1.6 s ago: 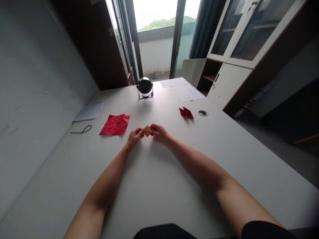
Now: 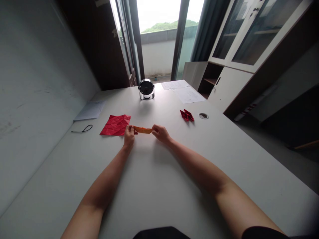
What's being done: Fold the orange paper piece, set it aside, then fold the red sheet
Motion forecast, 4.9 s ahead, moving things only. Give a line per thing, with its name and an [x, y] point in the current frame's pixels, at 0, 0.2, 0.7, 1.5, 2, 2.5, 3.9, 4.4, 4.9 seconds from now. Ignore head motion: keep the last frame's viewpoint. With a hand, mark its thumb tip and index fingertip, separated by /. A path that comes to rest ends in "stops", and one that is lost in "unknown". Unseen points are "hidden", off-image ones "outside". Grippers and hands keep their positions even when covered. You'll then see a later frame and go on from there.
orange origami paper boat: [143, 130] [143, 131] [145, 131] [146, 132] [144, 131] [144, 130] [179, 116] stops
creased red paper sheet: [116, 125] [116, 125] [116, 125] [116, 125] [116, 125] [116, 125] [115, 125] [135, 124] [145, 129]
left hand: [133, 127]/[134, 128] [137, 128]/[137, 128] [141, 130]/[141, 130] [145, 133]/[146, 133] [145, 133]/[146, 134] [141, 130]/[142, 135] [127, 128]/[128, 128] [144, 135]/[146, 130] [143, 134]/[145, 130]
right hand: [154, 132]/[153, 133] [154, 134]/[152, 133] [150, 133]/[150, 133] [149, 134]/[152, 136] [149, 136]/[152, 138] [150, 135]/[153, 136] [182, 119]/[182, 117] [173, 120]/[171, 117] [153, 133]/[152, 128]

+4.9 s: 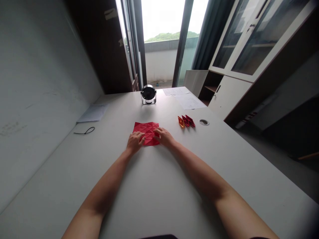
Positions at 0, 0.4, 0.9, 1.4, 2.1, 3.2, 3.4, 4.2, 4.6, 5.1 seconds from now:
left hand: [144, 138]/[146, 134] [143, 139]/[139, 130] [138, 136]/[135, 130] [140, 137]/[138, 131] [127, 130]/[125, 128] [139, 132]/[139, 132] [140, 133]/[140, 131] [139, 133]/[140, 131] [139, 133]/[141, 133] [140, 133]/[141, 133]

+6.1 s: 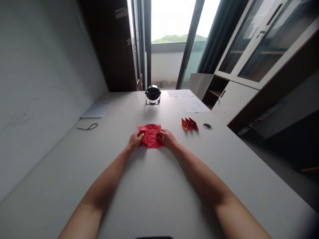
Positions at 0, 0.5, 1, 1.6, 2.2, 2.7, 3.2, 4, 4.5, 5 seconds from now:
creased red paper sheet: [151, 135] [151, 136] [151, 135] [151, 135] [151, 135] [151, 136] [150, 136] [149, 135] [149, 135] [145, 132]
left hand: [144, 134]/[145, 135] [144, 134]/[145, 136] [145, 135]/[146, 137] [146, 136]/[146, 137] [146, 136]/[146, 137] [146, 136]/[145, 138] [146, 136]/[147, 136] [141, 133]/[144, 131] [139, 131]/[139, 132] [140, 131]/[140, 130]
right hand: [158, 137]/[156, 136] [158, 137]/[157, 136] [158, 137]/[156, 136] [158, 137]/[156, 135] [158, 137]/[156, 135] [158, 137]/[156, 135] [158, 137]/[156, 135] [158, 137]/[156, 135] [158, 137]/[157, 136] [159, 135]/[159, 127]

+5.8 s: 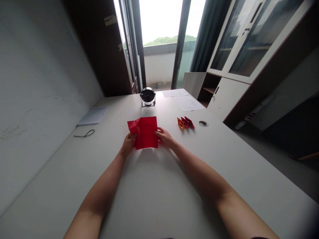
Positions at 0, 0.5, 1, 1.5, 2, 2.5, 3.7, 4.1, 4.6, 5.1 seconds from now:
creased red paper sheet: [145, 133] [146, 137] [148, 137] [148, 138] [145, 139] [145, 140] [148, 141] [149, 141] [148, 139] [150, 138]
left hand: [137, 134]/[138, 131] [134, 134]/[133, 133] [135, 134]/[134, 133] [140, 135]/[140, 131] [139, 134]/[140, 133] [137, 133]/[139, 133] [144, 137]/[148, 135] [147, 140]/[150, 135] [146, 137]/[150, 135] [148, 140]/[150, 139]
right hand: [155, 132]/[154, 128] [158, 133]/[157, 131] [157, 132]/[156, 126] [158, 131]/[159, 131] [154, 134]/[152, 137] [153, 136]/[151, 132] [153, 136]/[152, 134] stops

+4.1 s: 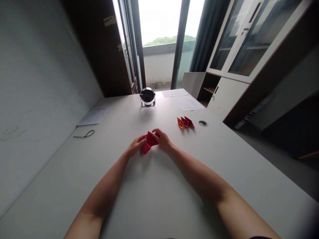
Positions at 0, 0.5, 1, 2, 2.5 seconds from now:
right hand: [154, 136]/[152, 133] [152, 138]/[151, 135] [154, 135]/[153, 136] [151, 140]/[151, 141] [151, 140]/[151, 141]

